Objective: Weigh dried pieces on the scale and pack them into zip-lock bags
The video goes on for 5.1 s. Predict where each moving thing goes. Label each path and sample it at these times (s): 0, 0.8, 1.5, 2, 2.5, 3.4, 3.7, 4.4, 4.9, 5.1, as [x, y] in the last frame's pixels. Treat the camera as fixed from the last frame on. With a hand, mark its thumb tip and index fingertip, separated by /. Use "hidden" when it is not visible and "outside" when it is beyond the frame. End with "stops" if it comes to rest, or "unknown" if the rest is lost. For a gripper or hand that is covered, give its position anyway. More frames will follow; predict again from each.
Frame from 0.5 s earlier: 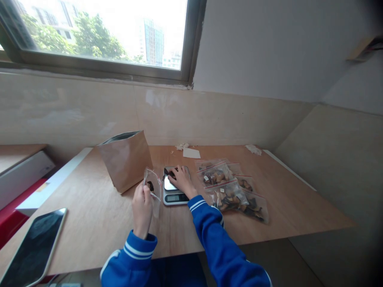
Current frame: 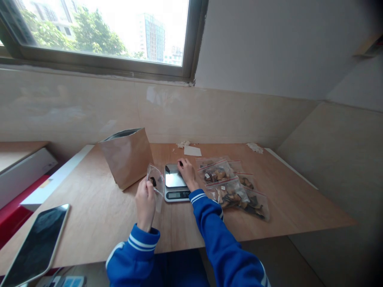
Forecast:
clear zip-lock bag: [156, 187] [153, 185] [148, 185] [139, 187] [145, 187] [147, 188] [149, 190] [177, 206] [180, 211] [178, 211]
bunch of dark dried pieces: [181, 164] [153, 187] [147, 186] [139, 186] [146, 186] [147, 187] [147, 190] hidden hidden hidden
thin dark dried slice: hidden [166, 171] [157, 168] hidden hidden hidden hidden hidden hidden hidden
left hand: [149, 182]/[153, 178] [143, 186]/[146, 177] [137, 184]/[141, 178] [127, 186]/[134, 182] [134, 184]/[141, 189] [136, 186]/[142, 192] [137, 189]/[145, 194] [162, 195]/[166, 193] [161, 198]/[165, 196] [158, 198]/[162, 199]
right hand: [180, 163]/[177, 163] [152, 176]/[149, 176] [164, 166]/[156, 166] [160, 177]/[154, 176] unknown

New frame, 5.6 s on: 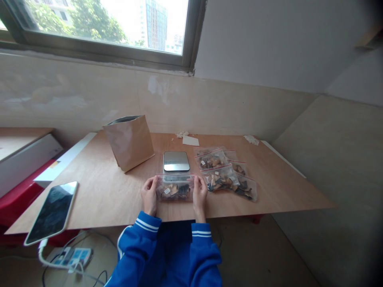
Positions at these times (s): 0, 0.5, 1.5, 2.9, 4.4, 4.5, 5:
clear zip-lock bag: [175, 189] [176, 191] [175, 192] [169, 188] [177, 191] [188, 194] [218, 187]
left hand: [157, 178]/[159, 178] [159, 179]/[160, 179] [166, 182]/[166, 181] [167, 183]/[165, 184] [161, 179]/[165, 187] stops
right hand: [197, 177]/[192, 177] [198, 179]/[194, 179] [188, 181]/[186, 181] [173, 178]/[169, 183] [195, 180]/[194, 185] [211, 178]/[208, 183] [221, 178]/[223, 171]

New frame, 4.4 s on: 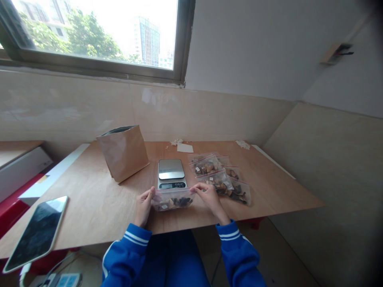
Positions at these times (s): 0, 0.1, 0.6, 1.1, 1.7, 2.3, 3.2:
clear zip-lock bag: [172, 199] [183, 202] [213, 193] [210, 190] [211, 190] [211, 190] [203, 190]
brown kraft paper pouch: [123, 152] [123, 152] [123, 152] [123, 152] [129, 149] [138, 151] [138, 151]
left hand: [155, 189]/[160, 196] [159, 190]/[163, 199] [157, 189]/[161, 198] [145, 187]/[147, 190] [131, 169]/[119, 162] [136, 176]/[126, 166] [169, 199]/[171, 202]
right hand: [190, 187]/[189, 193] [204, 184]/[203, 190] [215, 183]/[217, 176] [208, 184]/[208, 174] [213, 193]/[218, 183] [214, 183]/[213, 175] [209, 183]/[208, 184]

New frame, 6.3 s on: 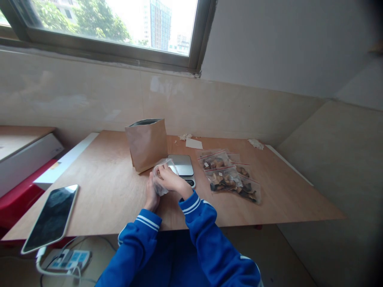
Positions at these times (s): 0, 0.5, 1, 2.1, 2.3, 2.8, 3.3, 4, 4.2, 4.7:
clear zip-lock bag: [162, 177] [163, 174] [156, 173] [155, 173] [155, 173] [156, 173] [157, 174] [158, 174] [158, 174] [157, 178]
handful of brown dried pieces: hidden hidden [153, 178] [146, 112] [144, 120] [149, 124] hidden hidden hidden hidden
right hand: [155, 177]/[155, 173] [158, 176]/[155, 176] [150, 181]/[148, 181] [145, 106]/[142, 109] [143, 116]/[140, 120] [144, 123]/[144, 126] [143, 134]/[148, 135] [141, 123]/[145, 130] [161, 157]/[157, 162] [160, 194]/[156, 187]

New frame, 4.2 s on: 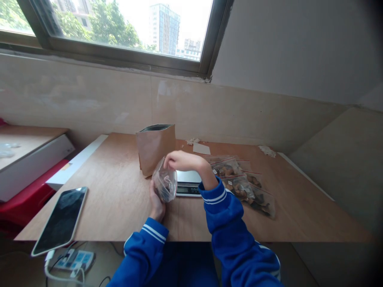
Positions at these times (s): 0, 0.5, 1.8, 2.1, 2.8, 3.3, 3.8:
handful of dark dried slices: hidden hidden [165, 183] [165, 177] [161, 116] [151, 121] [153, 131]
right hand: [170, 164]/[165, 169] [167, 203]/[164, 194] [161, 196]/[160, 187] [161, 183]/[155, 181] [157, 116]/[155, 114] [148, 120]/[144, 119] [146, 132]/[141, 132]

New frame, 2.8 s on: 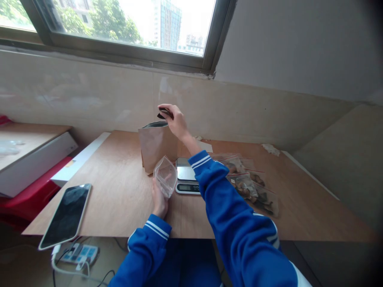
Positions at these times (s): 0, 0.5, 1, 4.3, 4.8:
handful of dark dried slices: [165, 113] [154, 118] [156, 128] hidden hidden
pinch of small dried pieces: hidden hidden hidden [170, 176] [160, 122]
right hand: [161, 113]/[158, 111] [151, 117]/[147, 116] [149, 130]/[144, 129] [170, 180]/[168, 183] [161, 121]/[157, 124]

